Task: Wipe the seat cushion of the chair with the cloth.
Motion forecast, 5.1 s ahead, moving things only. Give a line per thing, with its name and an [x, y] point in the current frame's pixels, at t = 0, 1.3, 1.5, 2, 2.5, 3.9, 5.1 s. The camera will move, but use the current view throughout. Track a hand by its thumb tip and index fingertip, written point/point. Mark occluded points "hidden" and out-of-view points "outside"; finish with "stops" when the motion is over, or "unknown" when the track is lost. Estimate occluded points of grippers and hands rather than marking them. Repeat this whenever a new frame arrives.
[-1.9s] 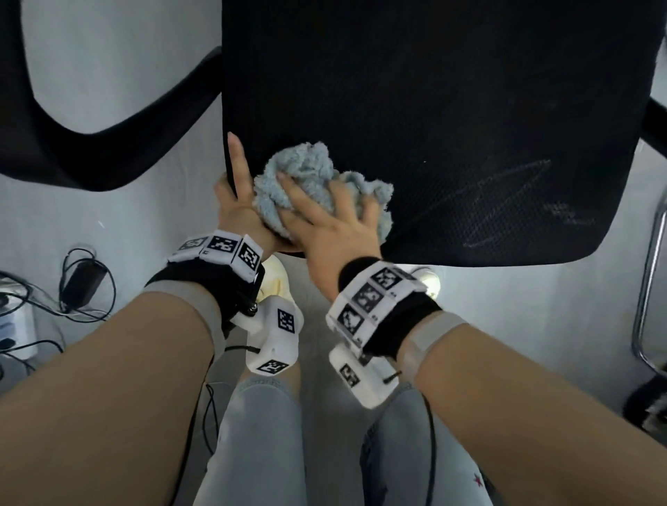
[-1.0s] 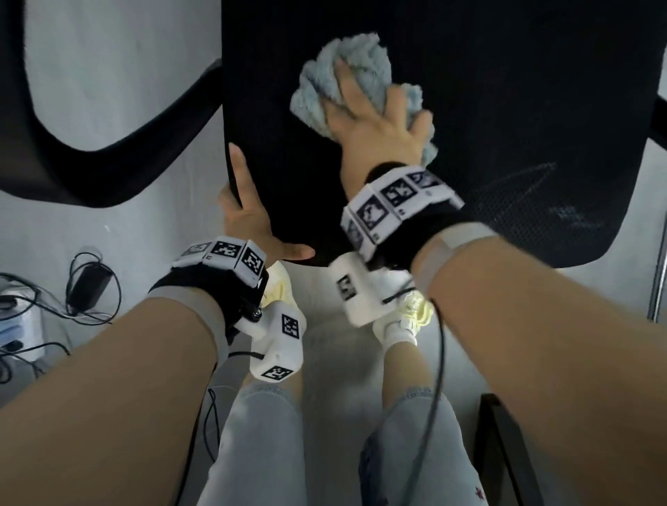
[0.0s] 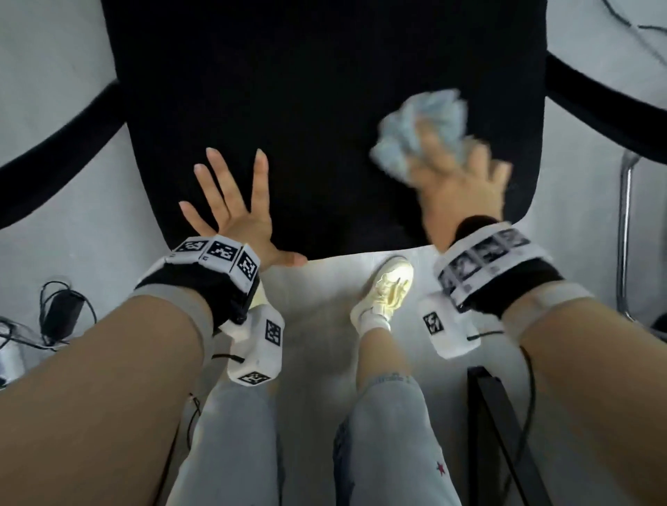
fluffy grey-blue cloth: [427, 141] [458, 148] [316, 219] [369, 185] [419, 184] [331, 212] [402, 41]
left hand: [317, 258]/[258, 149] [311, 254]/[254, 151] [296, 182]/[252, 149] [315, 253]/[254, 149] [313, 254]/[253, 149] [288, 204]/[249, 155] [358, 141]/[265, 88]
right hand: [433, 187]/[399, 152] [430, 205]/[422, 145] [305, 266]/[280, 243] [365, 222]/[340, 183] [406, 234]/[395, 176] [341, 247]/[300, 240] [404, 91]/[361, 46]

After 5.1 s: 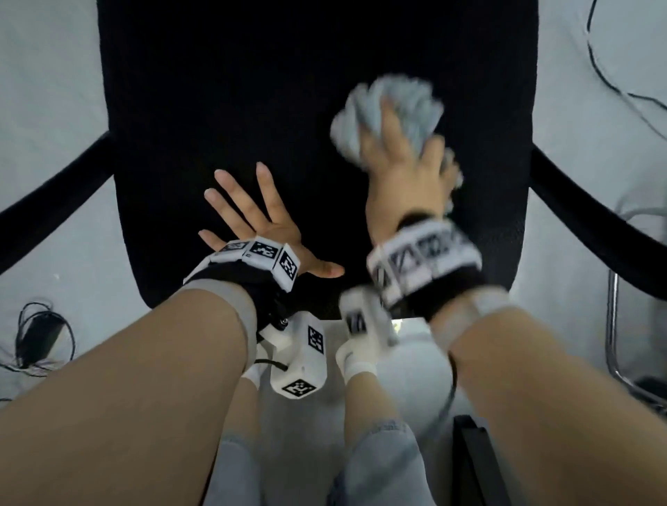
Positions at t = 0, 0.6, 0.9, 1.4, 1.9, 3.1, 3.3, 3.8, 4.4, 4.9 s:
fluffy grey-blue cloth: [392, 127] [362, 158] [436, 45] [396, 33] [394, 30] [451, 173] [477, 102] [476, 174] [339, 255] [274, 264]
left hand: [346, 213]/[257, 158] [349, 258]/[248, 158] [335, 254]/[243, 162] [330, 257]/[255, 169] [334, 255]/[245, 161] [347, 258]/[252, 156] [344, 255]/[251, 155] [350, 256]/[257, 160] [308, 258]/[261, 161] [233, 234]/[134, 182]
right hand: [392, 174]/[353, 126] [354, 196]/[330, 147] [428, 110]/[409, 40] [382, 103]/[363, 42] [400, 95]/[368, 32] [439, 224]/[427, 151] [474, 164]/[450, 94] [471, 223]/[454, 161] [332, 289]/[299, 240] [268, 301]/[229, 258]

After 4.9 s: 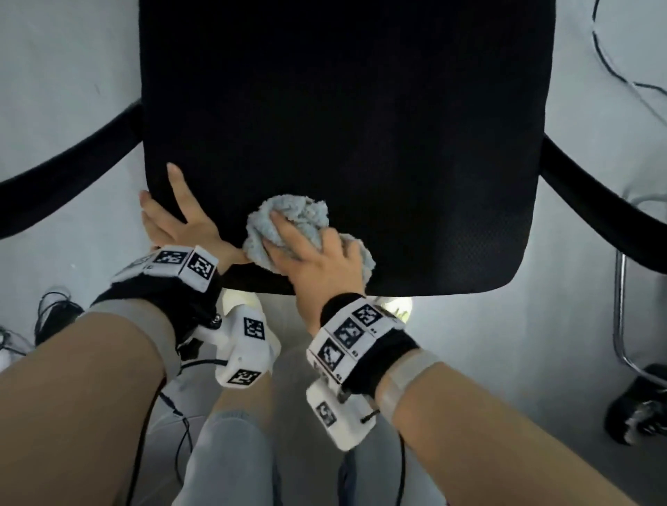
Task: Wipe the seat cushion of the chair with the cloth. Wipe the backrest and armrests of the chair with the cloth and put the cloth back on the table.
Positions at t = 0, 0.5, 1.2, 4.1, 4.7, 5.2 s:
fluffy grey-blue cloth: [299, 237] [380, 147] [313, 83] outside outside outside
left hand: [257, 210]/[166, 159] [267, 246]/[176, 173] [275, 251]/[179, 186] outside [393, 14]/[460, 62] outside
right hand: [294, 272]/[256, 231] [375, 190]/[354, 133] [325, 122]/[287, 76] outside outside outside

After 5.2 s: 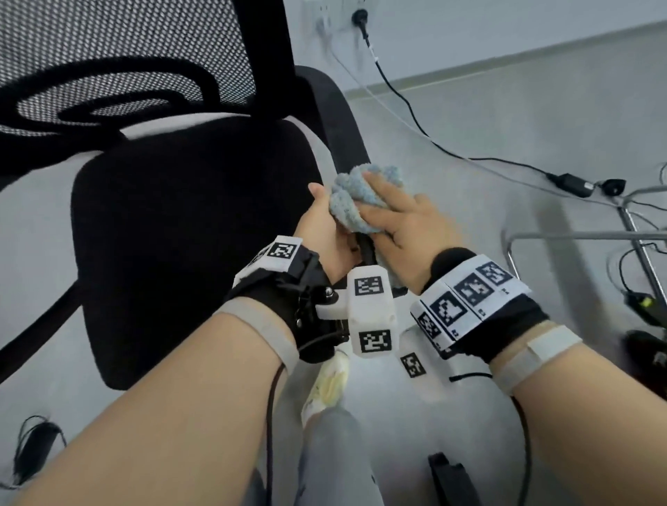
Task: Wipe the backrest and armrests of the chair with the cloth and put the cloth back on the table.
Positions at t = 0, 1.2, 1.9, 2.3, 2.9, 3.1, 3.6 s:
fluffy grey-blue cloth: [367, 196] [356, 235] [343, 398] outside outside hidden outside
left hand: [326, 174]/[380, 198] [304, 190]/[369, 220] [302, 302]/[319, 304] outside unknown
right hand: [377, 228]/[343, 199] [362, 267]/[332, 228] [348, 385]/[362, 362] outside unknown

